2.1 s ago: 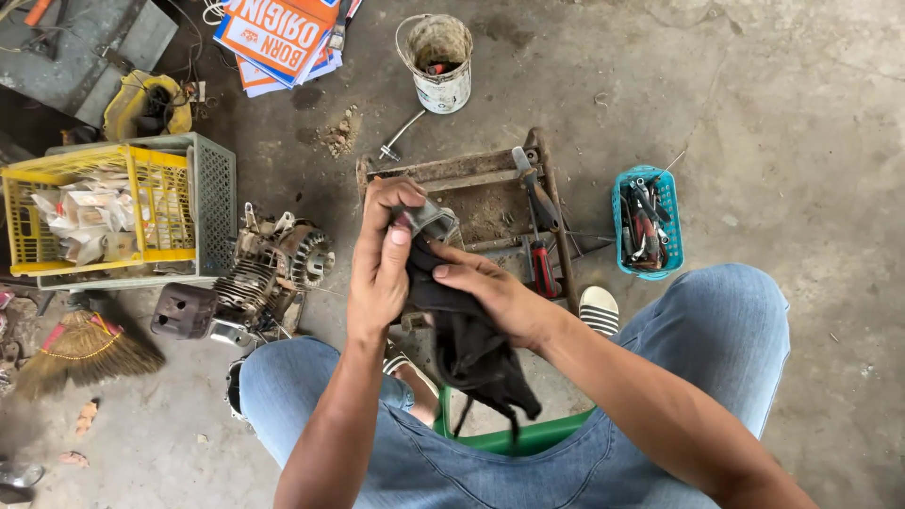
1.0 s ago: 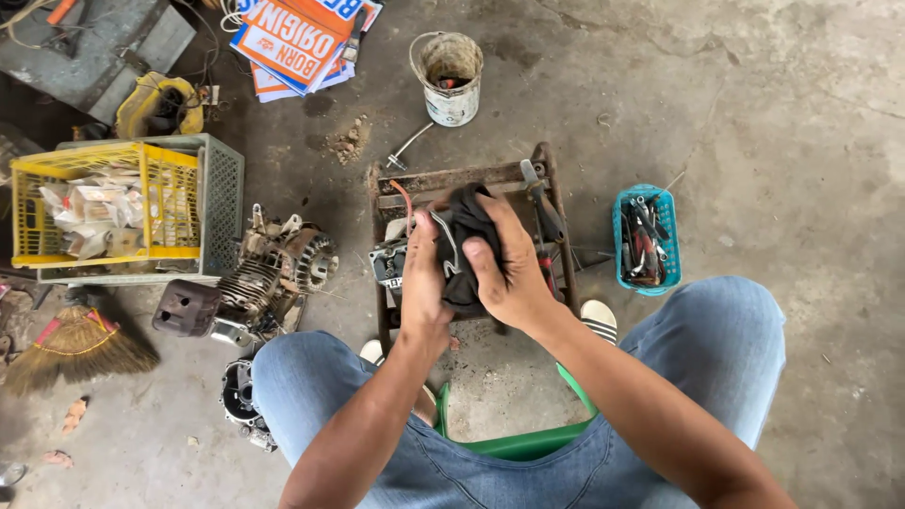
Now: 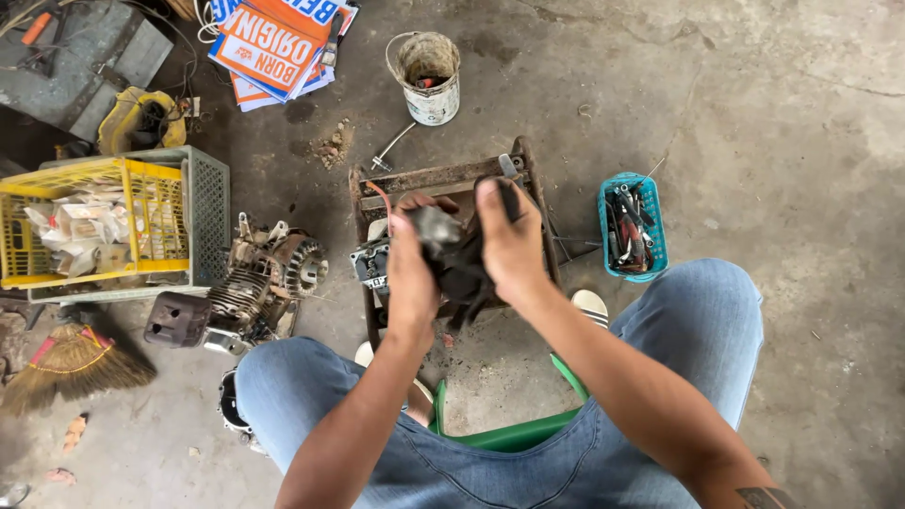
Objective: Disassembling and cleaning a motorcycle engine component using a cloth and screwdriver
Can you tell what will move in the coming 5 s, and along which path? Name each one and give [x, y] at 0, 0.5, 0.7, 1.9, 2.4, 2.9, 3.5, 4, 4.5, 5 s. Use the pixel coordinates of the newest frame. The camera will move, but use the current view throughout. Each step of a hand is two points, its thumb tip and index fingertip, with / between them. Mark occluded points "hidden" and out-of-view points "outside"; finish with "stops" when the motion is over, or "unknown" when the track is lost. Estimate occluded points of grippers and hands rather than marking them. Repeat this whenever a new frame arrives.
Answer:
black cloth rag: [468, 269] [451, 240] [454, 260] [431, 243] [487, 220] [447, 248] [444, 245] [460, 233] [424, 247] [448, 266]
silver carburetor float bowl: [434, 230] [420, 244] [422, 245] hidden [431, 244] [413, 246] [412, 247] [426, 239] hidden hidden
left hand: [397, 208]/[429, 194] [391, 228]/[423, 216] [385, 226]/[420, 217] [374, 216]/[430, 235] [392, 224]/[414, 216] [385, 215]/[420, 210] [384, 215]/[414, 213] [393, 212]/[426, 213] [381, 221]/[412, 219] [398, 222]/[396, 221]
right hand: [490, 183]/[479, 207] [432, 235]/[442, 224] [474, 176]/[468, 227] [423, 265]/[425, 228] [505, 158]/[476, 184] [425, 254]/[423, 231] [423, 245]/[432, 231] [442, 222]/[448, 216] [429, 261]/[403, 236] [438, 237]/[432, 225]

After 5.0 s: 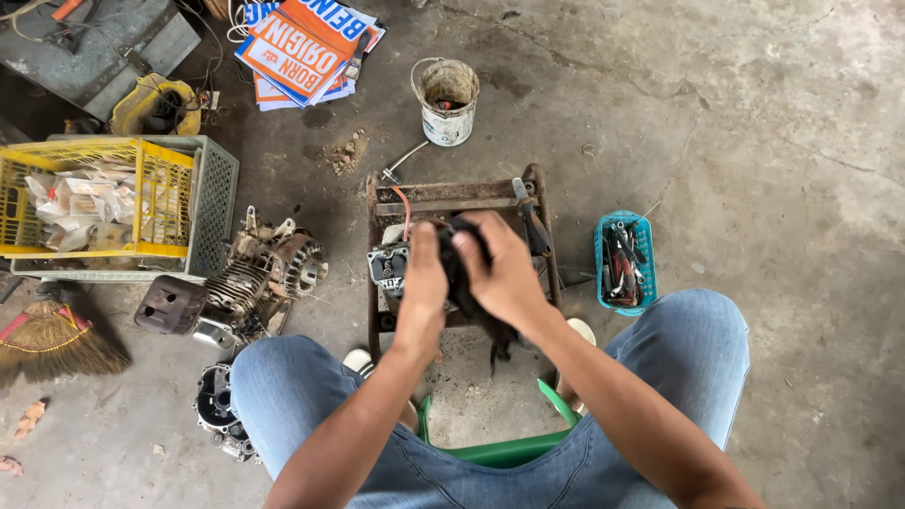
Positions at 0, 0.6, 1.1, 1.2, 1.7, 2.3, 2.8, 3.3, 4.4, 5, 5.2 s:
black cloth rag: [461, 269] [534, 257] [492, 265] [500, 266] [504, 279] [488, 271] [516, 258] [515, 282] [460, 265] [509, 283] [469, 263]
silver carburetor float bowl: hidden [427, 237] [459, 259] [476, 228] [439, 214] [463, 249] [457, 236] [476, 269] [452, 218] [419, 220] [432, 220]
left hand: [422, 220]/[414, 222] [396, 202]/[443, 198] [434, 213]/[474, 219] [443, 226]/[468, 216] [422, 227]/[424, 183] [453, 223]/[472, 219] [493, 281]/[441, 204] [502, 326]/[471, 230] [460, 232]/[451, 204] [372, 207]/[433, 206] [386, 207]/[452, 206]
right hand: [456, 239]/[450, 228] [526, 177]/[510, 181] [481, 224]/[477, 240] [500, 204]/[493, 224] [511, 209]/[484, 208] [487, 224]/[483, 226] [532, 216]/[496, 186] [499, 204]/[490, 230] [424, 274]/[445, 259] [501, 222]/[470, 229] [455, 263]/[451, 234]

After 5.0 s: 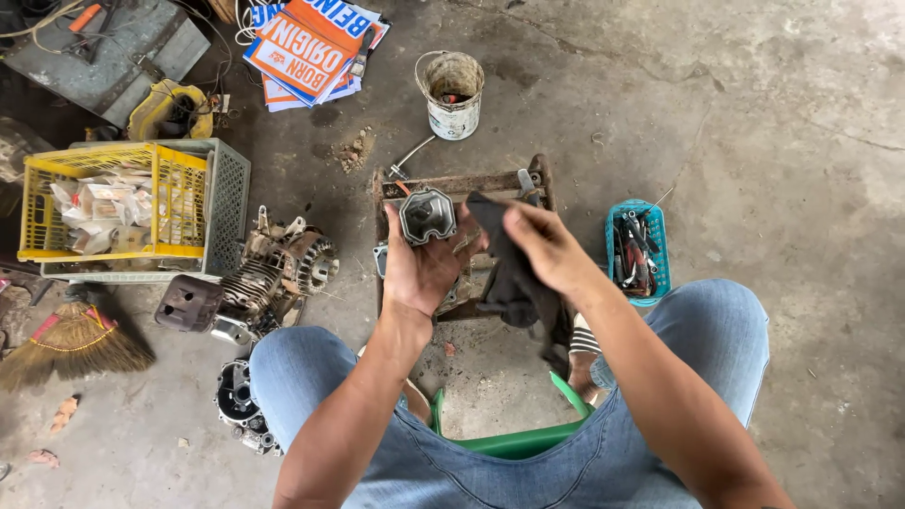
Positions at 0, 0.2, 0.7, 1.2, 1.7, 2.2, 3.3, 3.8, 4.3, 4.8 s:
black cloth rag: [516, 280] [476, 260] [480, 310] [511, 233] [525, 229] [475, 243] [458, 252] [453, 247] [503, 254] [525, 283]
silver carburetor float bowl: [427, 216] [439, 217] [445, 224] [405, 203] [494, 199] [455, 235] [436, 244] [424, 239] stops
carburetor body with orange hose: [382, 259] [382, 259] [382, 259] [382, 259] [382, 259] [399, 262] [292, 262] [261, 241] [285, 228] [295, 214]
left hand: [380, 204]/[440, 203] [393, 204]/[459, 202] [407, 214]/[444, 205] [366, 190]/[405, 177] [400, 229]/[353, 175] [412, 298]/[397, 241] [367, 270]/[313, 225] [380, 250]/[317, 196] [393, 238]/[329, 181] [389, 234]/[323, 181]
right hand: [508, 218]/[477, 225] [462, 260]/[458, 231] [453, 273]/[439, 260] [478, 249]/[505, 167] [486, 231]/[505, 168] [460, 263]/[458, 206] [446, 264]/[448, 218] [436, 261]/[441, 212] [471, 219]/[480, 191] [514, 203]/[525, 224]

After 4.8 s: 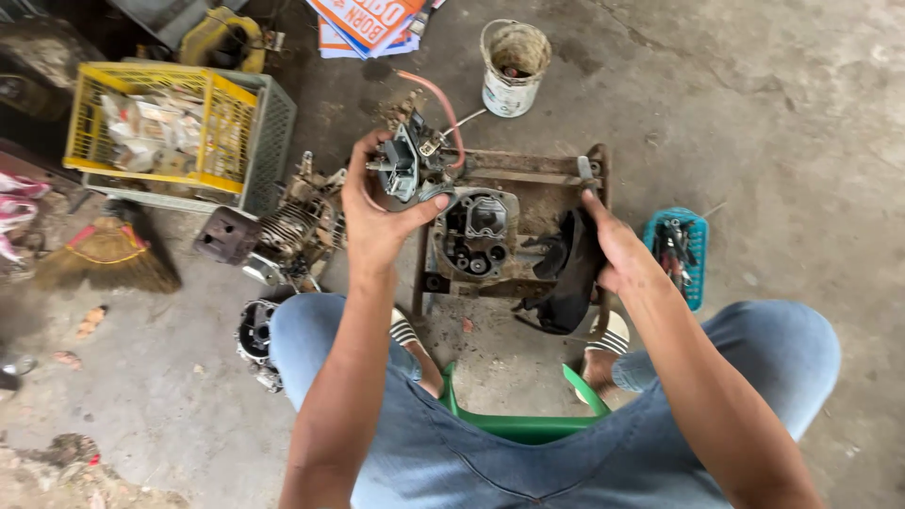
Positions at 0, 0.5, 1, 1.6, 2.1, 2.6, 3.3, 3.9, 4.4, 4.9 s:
black cloth rag: [570, 271] [538, 274] [595, 246] [555, 232] [557, 261] [544, 260] [560, 275] [580, 281] [585, 224] [568, 263]
carburetor body with orange hose: [410, 163] [427, 168] [485, 186] [509, 189] [539, 209] [534, 203] [532, 210] [538, 237] [508, 224] [544, 209]
left hand: [453, 202]/[392, 137] [448, 216]/[408, 136] [520, 238]/[464, 158] [542, 204]/[500, 165] [551, 225]/[527, 176] [539, 217]/[517, 177] [506, 210]/[507, 177] [524, 198]/[530, 197] [464, 176]/[515, 204] [572, 241]/[519, 196]
right hand: [575, 187]/[577, 211] [532, 254]/[549, 227] [611, 201]/[605, 184] [550, 223]/[575, 180] [587, 199]/[581, 191] [583, 199]/[573, 182] [558, 210]/[554, 192] [580, 192]/[565, 202] [573, 224]/[582, 185] [588, 202]/[577, 188]

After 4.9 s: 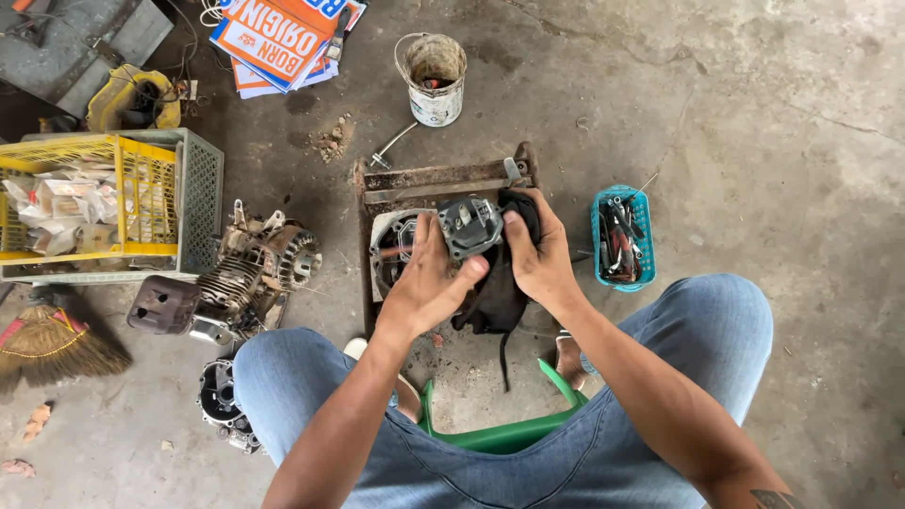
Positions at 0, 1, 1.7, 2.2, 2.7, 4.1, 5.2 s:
black cloth rag: [502, 276] [486, 282] [490, 233] [487, 249] [520, 257] [458, 305] [595, 235]
carburetor body with orange hose: [470, 226] [449, 219] [449, 221] [445, 225] [438, 219] [399, 211] [353, 201]
left hand: [500, 255]/[449, 214] [487, 248]/[422, 211] [473, 259]/[426, 209] [462, 264]/[421, 209] [447, 255]/[414, 205] [422, 247]/[343, 191] [381, 231]/[302, 176]
right hand: [510, 212]/[498, 200] [502, 231]/[496, 198] [460, 243]/[477, 195] [471, 229]/[474, 206] [528, 182]/[506, 174] [432, 266]/[438, 262] [613, 154]/[583, 170]

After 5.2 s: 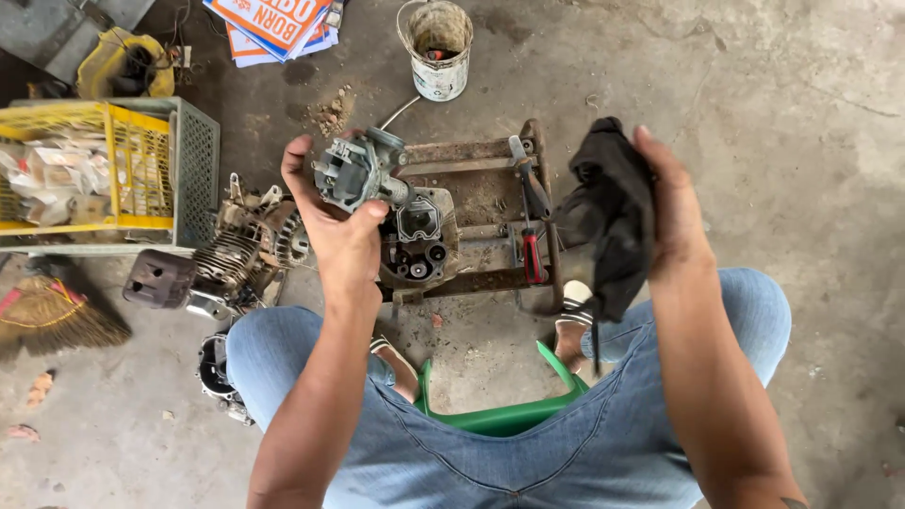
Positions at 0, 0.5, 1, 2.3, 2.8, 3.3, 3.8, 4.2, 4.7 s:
black cloth rag: [611, 215] [491, 248] [488, 248] hidden hidden hidden [490, 200] stops
carburetor body with orange hose: [361, 173] [380, 177] [391, 174] [485, 237] [487, 243] [477, 255] [491, 276] stops
left hand: [389, 205]/[307, 145] [406, 188]/[337, 156] [413, 192]/[347, 146] [511, 250]/[463, 214] [520, 261]/[470, 214] [510, 298]/[447, 215] [494, 318]/[463, 221] stops
right hand: [635, 128]/[600, 146] [497, 220]/[507, 200] [493, 244]/[499, 205] [500, 263]/[517, 255] [494, 271]/[514, 251] [494, 301]/[521, 215] [494, 318]/[481, 238] [488, 309]/[485, 235] [489, 310]/[486, 241]

